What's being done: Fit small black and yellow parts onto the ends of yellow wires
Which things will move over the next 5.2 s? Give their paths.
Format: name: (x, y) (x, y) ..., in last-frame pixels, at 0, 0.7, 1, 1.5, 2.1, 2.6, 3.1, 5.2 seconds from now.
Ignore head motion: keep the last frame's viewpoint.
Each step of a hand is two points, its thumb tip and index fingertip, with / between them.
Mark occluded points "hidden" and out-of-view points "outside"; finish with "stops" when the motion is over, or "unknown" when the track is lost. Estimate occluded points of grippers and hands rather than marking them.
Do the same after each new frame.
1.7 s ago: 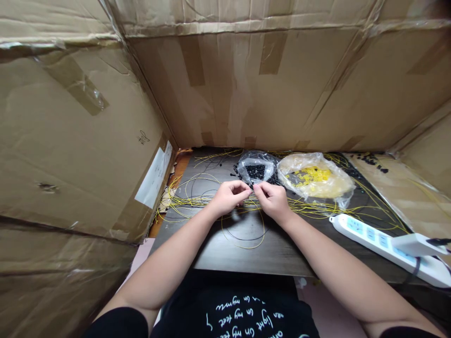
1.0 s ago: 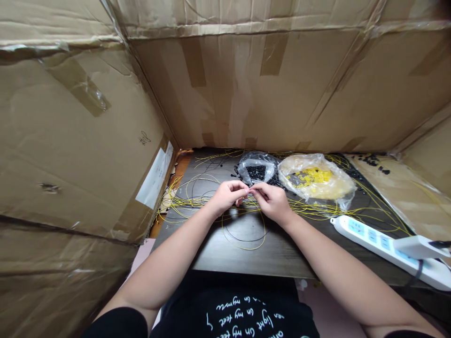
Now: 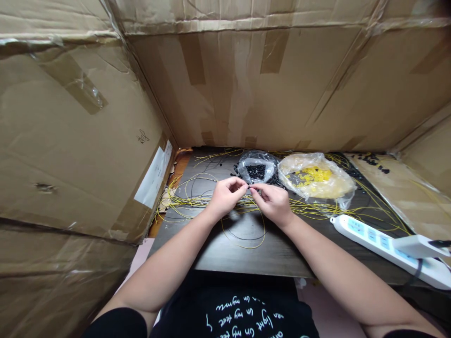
right hand: (253, 192)/(251, 189) (254, 192)/(252, 187) (254, 190)/(253, 189) (253, 192)/(250, 189) (254, 192)/(252, 189) (253, 192)/(255, 195) (251, 193)/(249, 192) (262, 180)/(255, 174)

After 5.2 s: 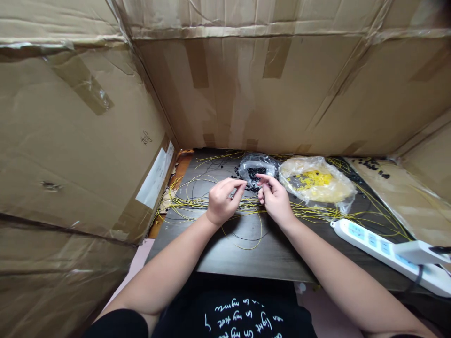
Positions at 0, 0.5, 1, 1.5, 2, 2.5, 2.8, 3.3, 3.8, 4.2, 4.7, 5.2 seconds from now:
left hand: (245, 187)/(246, 186) (243, 182)/(243, 183) (255, 193)/(256, 194) (253, 191)/(254, 190) (253, 188)/(252, 191) (245, 192)/(247, 189) (246, 194)/(250, 190) (248, 196)/(251, 193) (249, 196)/(252, 194) (247, 193)/(249, 191) stops
right hand: (263, 182)/(256, 176) (257, 187)/(251, 181) (261, 190)/(251, 176) (257, 192)/(247, 178) (255, 188)/(254, 190) (259, 188)/(255, 187) (257, 191)/(254, 185) (260, 189)/(256, 188) (258, 191)/(252, 188) (254, 196)/(248, 188) (251, 203)/(245, 190) (259, 194)/(251, 181)

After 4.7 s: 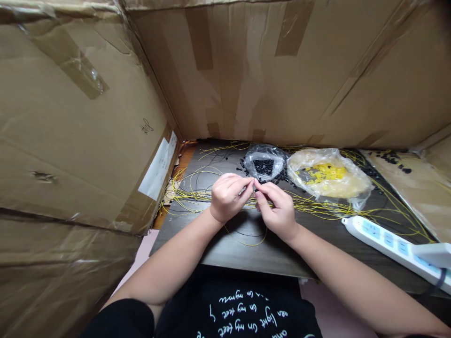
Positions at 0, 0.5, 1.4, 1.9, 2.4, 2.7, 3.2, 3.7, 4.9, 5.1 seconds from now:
right hand: (257, 197)/(251, 184) (266, 187)/(258, 173) (261, 189)/(262, 180) (260, 189)/(261, 181) (260, 190)/(259, 182) (259, 191)/(259, 183) (259, 191)/(258, 184) (262, 188)/(260, 182) (261, 191)/(263, 186) (261, 192)/(263, 185)

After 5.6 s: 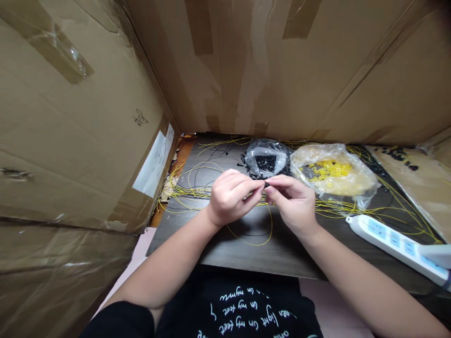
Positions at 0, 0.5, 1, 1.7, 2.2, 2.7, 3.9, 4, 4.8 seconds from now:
left hand: (261, 189)/(264, 187) (262, 187)/(266, 183) (261, 182)/(260, 182) stops
right hand: (267, 191)/(266, 184) (270, 187)/(267, 181) (267, 185)/(263, 179) (265, 183)/(262, 178) (265, 183)/(261, 178) (264, 183)/(260, 178) (267, 181)/(263, 178) (266, 182)/(262, 180) (270, 178)/(266, 178)

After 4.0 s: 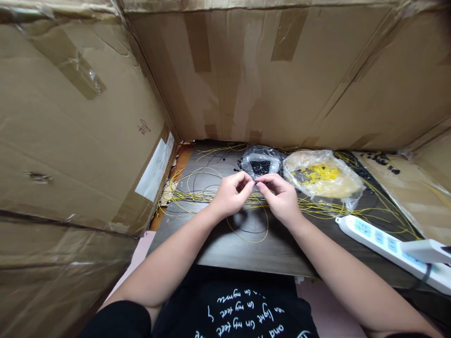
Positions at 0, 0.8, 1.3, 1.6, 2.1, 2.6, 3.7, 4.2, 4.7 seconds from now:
thin yellow wire: (252, 242) (252, 242) (252, 240) (252, 240) (259, 245) (263, 213) (308, 112) (335, 159) (310, 170)
small black plastic part: (256, 182) hidden hidden hidden hidden (245, 170) (239, 166) (242, 176) (243, 181)
left hand: (256, 184)/(252, 190) (254, 183)/(252, 189) (253, 177)/(249, 184) (254, 178)/(249, 185) (255, 179)/(251, 188) (246, 169)/(247, 179) (239, 168)/(240, 176) (244, 180)/(243, 185) (245, 184)/(242, 189)
right hand: (259, 185)/(256, 183) (263, 182)/(259, 181) (259, 185)/(260, 176) (260, 184)/(260, 177) (260, 182)/(254, 181) (287, 148)/(278, 153) (422, 18)/(413, 23) outside/(443, 140) unknown

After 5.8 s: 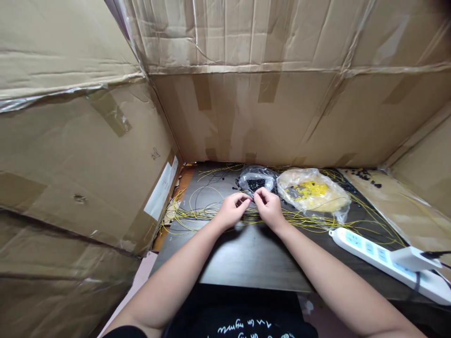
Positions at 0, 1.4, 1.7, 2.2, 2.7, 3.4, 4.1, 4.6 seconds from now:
small black plastic part: (252, 198) (223, 180) (222, 180) (249, 192) (252, 196) stops
left hand: (252, 202)/(253, 203) (229, 182)/(226, 184) (228, 182)/(224, 183) (251, 199)/(247, 198) (253, 201)/(249, 200) stops
right hand: (254, 194)/(255, 201) (277, 202)/(279, 205) (280, 203)/(282, 206) (256, 200)/(248, 193) (255, 199)/(252, 198) (254, 200)/(254, 201) (257, 200)/(255, 201) (257, 201)/(254, 202)

